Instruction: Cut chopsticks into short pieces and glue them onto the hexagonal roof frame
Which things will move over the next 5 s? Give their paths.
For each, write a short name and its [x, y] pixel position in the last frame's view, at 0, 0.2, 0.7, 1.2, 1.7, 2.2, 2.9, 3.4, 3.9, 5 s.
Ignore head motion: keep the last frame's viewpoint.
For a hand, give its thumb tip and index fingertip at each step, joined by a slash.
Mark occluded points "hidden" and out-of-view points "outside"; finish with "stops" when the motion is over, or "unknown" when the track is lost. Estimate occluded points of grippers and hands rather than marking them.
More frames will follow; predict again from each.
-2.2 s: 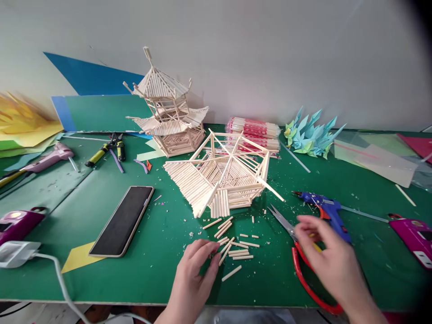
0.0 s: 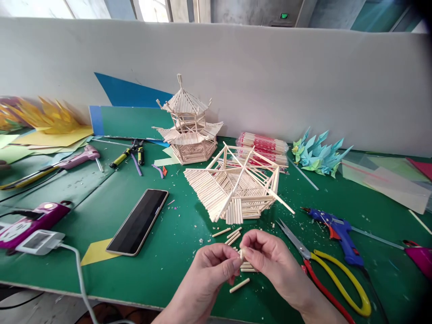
short chopstick piece: [241, 254] [225, 231] [221, 217] [221, 216] [222, 215] [221, 215] [222, 214] [222, 214] [223, 212] [243, 256]
left hand: [243, 256]/[241, 264] [228, 233]/[227, 243] [226, 221]/[221, 225] [226, 219]/[223, 226] [226, 218]/[224, 227] [226, 218]/[223, 229] [226, 217]/[223, 229] [226, 217]/[224, 227] [227, 218]/[224, 225] [243, 254]/[242, 268]
right hand: [244, 248]/[243, 253] [249, 240]/[246, 246] [248, 241]/[247, 250] [245, 239]/[243, 246] [242, 238]/[242, 246] [241, 241]/[241, 247] [240, 237]/[241, 246] [241, 239]/[241, 248] [240, 239]/[240, 248] [243, 244]/[241, 254]

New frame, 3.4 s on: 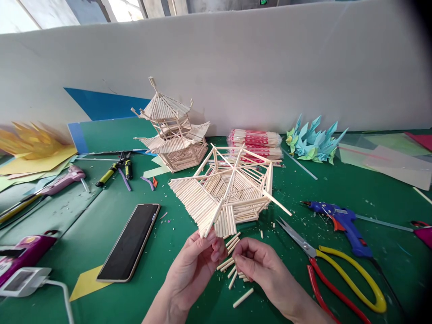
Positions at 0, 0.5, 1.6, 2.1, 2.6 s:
short chopstick piece: [212, 229] [212, 226] [240, 274] [240, 265] [243, 265]
left hand: [217, 231]/[214, 244] [217, 232]/[215, 241] [240, 271]/[239, 287] [244, 268]/[241, 278] [247, 270]/[246, 281]
right hand: [234, 256]/[237, 264] [234, 255]/[235, 263] [238, 260]/[237, 271] [247, 277]/[245, 279] [278, 243]/[285, 274]

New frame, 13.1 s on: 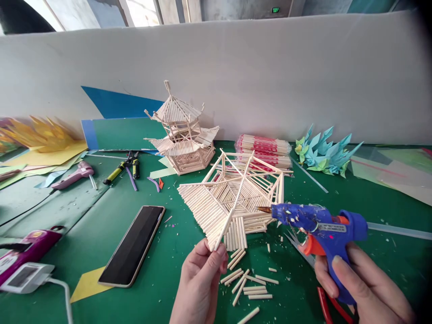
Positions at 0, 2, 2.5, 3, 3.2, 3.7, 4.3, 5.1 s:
blue hot glue gun: [327, 229] [356, 230] [341, 231] stops
left hand: [226, 245]/[224, 253] [224, 258]/[223, 254] [218, 259]/[222, 247] [219, 246]/[227, 239] [219, 245]/[228, 239] [219, 246]/[228, 240] [217, 246]/[228, 245] [214, 266]/[220, 266]
right hand: [331, 256]/[316, 255] [344, 244]/[340, 241] unknown

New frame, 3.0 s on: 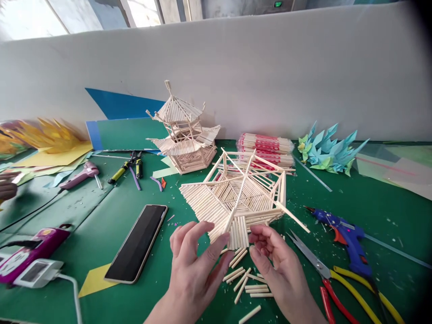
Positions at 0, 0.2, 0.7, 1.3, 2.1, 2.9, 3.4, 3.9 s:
left hand: [220, 244]/[228, 238] [221, 244]/[229, 238] [221, 244]/[229, 238] [218, 245]/[229, 243] [215, 264]/[221, 264] [223, 268]/[225, 245] [224, 266]/[224, 246] [226, 262]/[227, 242]
right hand: [253, 245]/[249, 231] [249, 244]/[242, 232] [245, 244]/[237, 227] [243, 243]/[235, 228] [242, 242]/[234, 229] [230, 242]/[225, 229] [232, 239]/[226, 222] [232, 236]/[226, 218]

